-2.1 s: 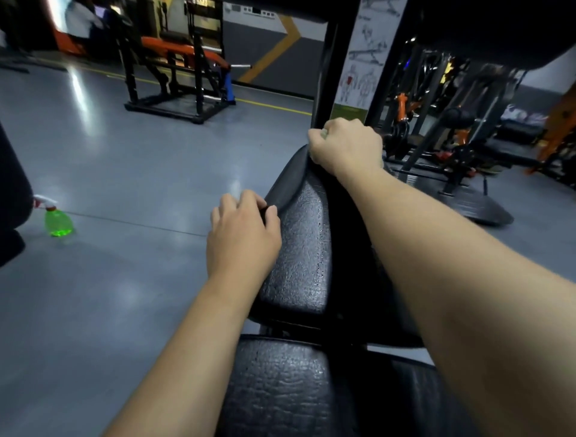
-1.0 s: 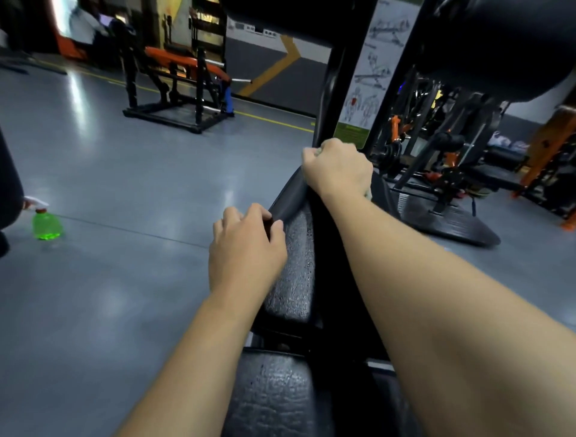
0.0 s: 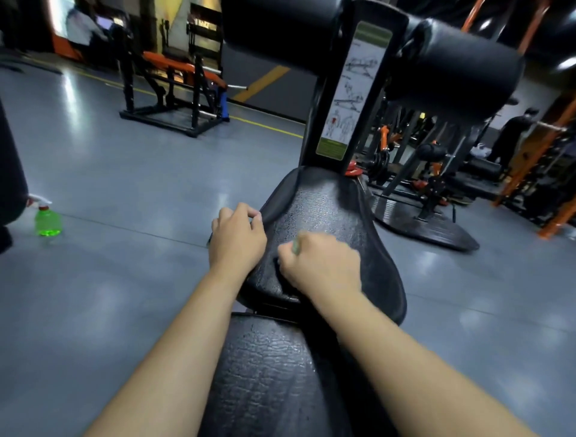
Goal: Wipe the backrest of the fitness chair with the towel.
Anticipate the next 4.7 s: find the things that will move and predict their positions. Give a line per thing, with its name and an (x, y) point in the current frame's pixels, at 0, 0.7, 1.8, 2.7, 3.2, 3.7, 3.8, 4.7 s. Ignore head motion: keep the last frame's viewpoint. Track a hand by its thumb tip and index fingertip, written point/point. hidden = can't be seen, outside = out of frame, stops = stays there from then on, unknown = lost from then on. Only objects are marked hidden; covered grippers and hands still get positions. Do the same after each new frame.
light green towel: (297, 246) (290, 156) (286, 301) (264, 270) (270, 218) (256, 297) (257, 285) (281, 267)
left hand: (255, 217)/(257, 220) (257, 214)/(256, 218) (223, 344)/(220, 335) (227, 331)/(216, 320) (227, 328)/(215, 324) (226, 325)/(214, 325) (226, 325)/(214, 325) (229, 320)/(217, 323)
right hand: (289, 246)/(301, 253) (291, 156)/(297, 163) (282, 321)/(299, 312) (265, 273)/(284, 266) (267, 218)/(281, 215) (253, 295)/(270, 289) (253, 288)/(270, 284) (272, 266)/(293, 263)

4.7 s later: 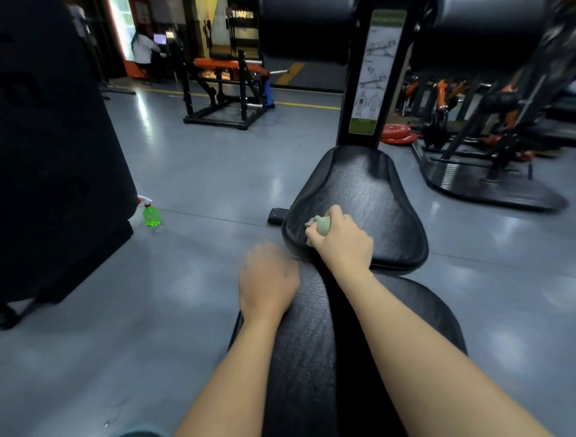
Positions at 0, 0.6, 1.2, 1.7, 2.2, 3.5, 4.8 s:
light green towel: (320, 225) (320, 187) (318, 173) (288, 228) (299, 173) (301, 173) (298, 213)
left hand: (287, 261)/(279, 263) (284, 255)/(277, 261) (282, 252)/(276, 260) (270, 254)/(270, 260) (277, 252)/(274, 262) stops
right hand: (313, 225)/(330, 222) (317, 187)/(329, 186) (314, 173)/(327, 173) (279, 232)/(291, 222) (297, 181)/(306, 175) (296, 176)/(311, 170) (290, 213)/(303, 214)

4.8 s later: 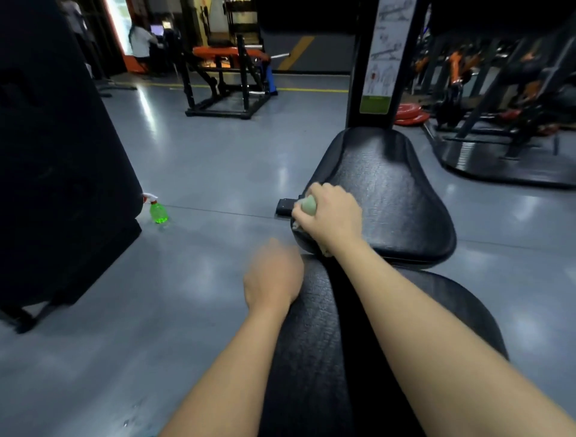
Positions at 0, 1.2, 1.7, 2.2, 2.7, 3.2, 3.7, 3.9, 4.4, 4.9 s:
light green towel: (308, 205) (314, 173) (310, 215) (291, 205) (455, 240) (293, 208) (331, 226) (411, 234) (314, 202) (306, 211)
right hand: (300, 205)/(313, 205) (306, 175)/(317, 174) (303, 214)/(318, 210) (286, 214)/(301, 202) (447, 232)/(459, 238) (286, 207)/(301, 203) (320, 224)/(335, 224) (400, 226)/(414, 233) (307, 199)/(320, 198) (300, 213)/(315, 210)

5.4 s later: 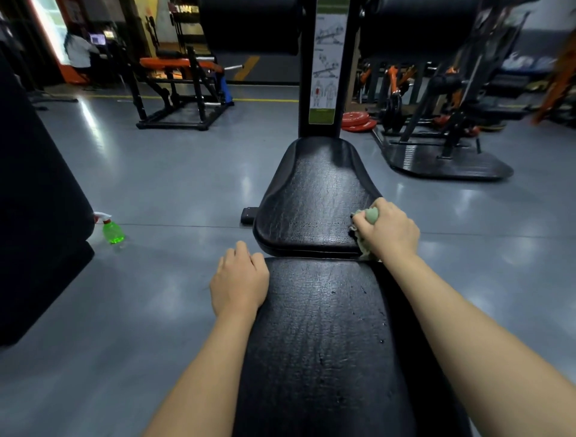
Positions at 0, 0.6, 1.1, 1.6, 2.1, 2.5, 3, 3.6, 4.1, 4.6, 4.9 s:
light green towel: (368, 221) (249, 199) (386, 218) (271, 193) (336, 206) (364, 211) (320, 187) (336, 188) (291, 189) (278, 189) (328, 187)
left hand: (250, 255)/(247, 266) (252, 253)/(249, 266) (252, 254)/(247, 267) (254, 254)/(249, 265) (251, 253)/(248, 266) (254, 205)/(253, 218) (253, 203)/(260, 215) (276, 205)/(267, 204) (282, 217)/(261, 203) (275, 216)/(260, 204) (270, 213)/(268, 205)
right hand: (361, 213)/(375, 218) (245, 202)/(258, 194) (381, 209)/(392, 215) (267, 192)/(278, 188) (333, 194)/(341, 200) (363, 205)/(372, 209) (317, 180)/(327, 181) (322, 167)/(332, 169) (278, 175)/(285, 170) (266, 177)/(279, 172) (317, 166)/(325, 165)

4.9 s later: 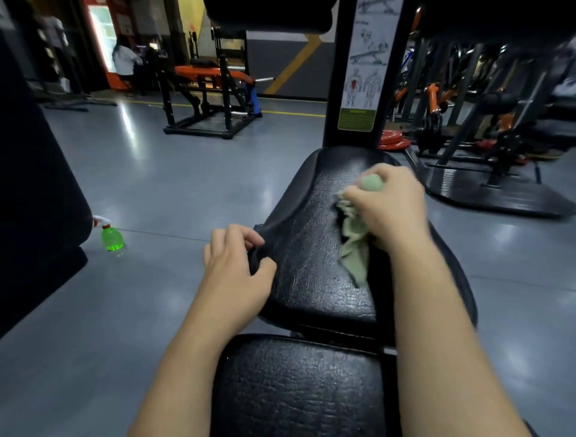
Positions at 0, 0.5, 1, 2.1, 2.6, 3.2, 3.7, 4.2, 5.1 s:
light green towel: (359, 221) (263, 229) (316, 198) (288, 190) (367, 180) (313, 167) (394, 182) (300, 167) (311, 166)
left hand: (266, 256)/(263, 244) (245, 249)/(236, 234) (262, 261)/(268, 247) (274, 249)/(273, 246) (284, 243)/(273, 243) (299, 220)/(292, 222) (305, 225)/(292, 220) stops
right hand: (345, 188)/(358, 187) (251, 212)/(266, 200) (302, 192)/(325, 180) (276, 188)/(286, 166) (362, 172)/(382, 166) (305, 162)/(327, 151) (384, 162)/(399, 163) (288, 173)/(301, 163) (298, 167)/(317, 158)

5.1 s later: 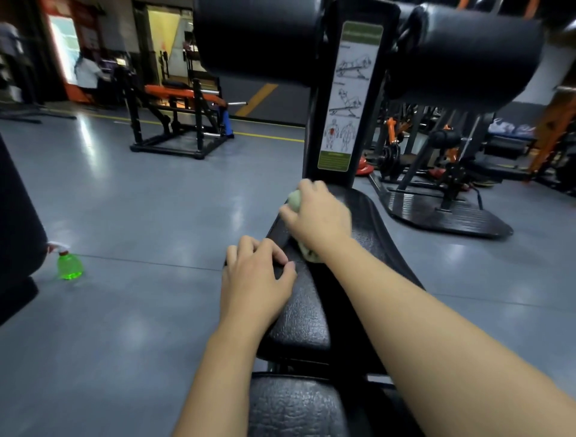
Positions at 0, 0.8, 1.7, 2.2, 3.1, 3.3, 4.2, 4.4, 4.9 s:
light green towel: (295, 204) (269, 191) (311, 169) (346, 174) (334, 172) (370, 186) (381, 207) (246, 241) (320, 257)
left hand: (292, 260)/(284, 260) (294, 259)/(285, 257) (288, 263)/(284, 263) (290, 263)/(286, 261) (284, 257)/(283, 254) (284, 255)/(279, 249) (256, 251)/(259, 256) (231, 244)/(234, 248) (265, 265)/(260, 257)
right hand: (284, 205)/(301, 197) (264, 193)/(277, 182) (309, 169)/(324, 168) (333, 175)/(354, 177) (322, 174)/(337, 175) (359, 184)/(375, 190) (374, 207)/(399, 210) (244, 245)/(259, 229) (313, 262)/(335, 251)

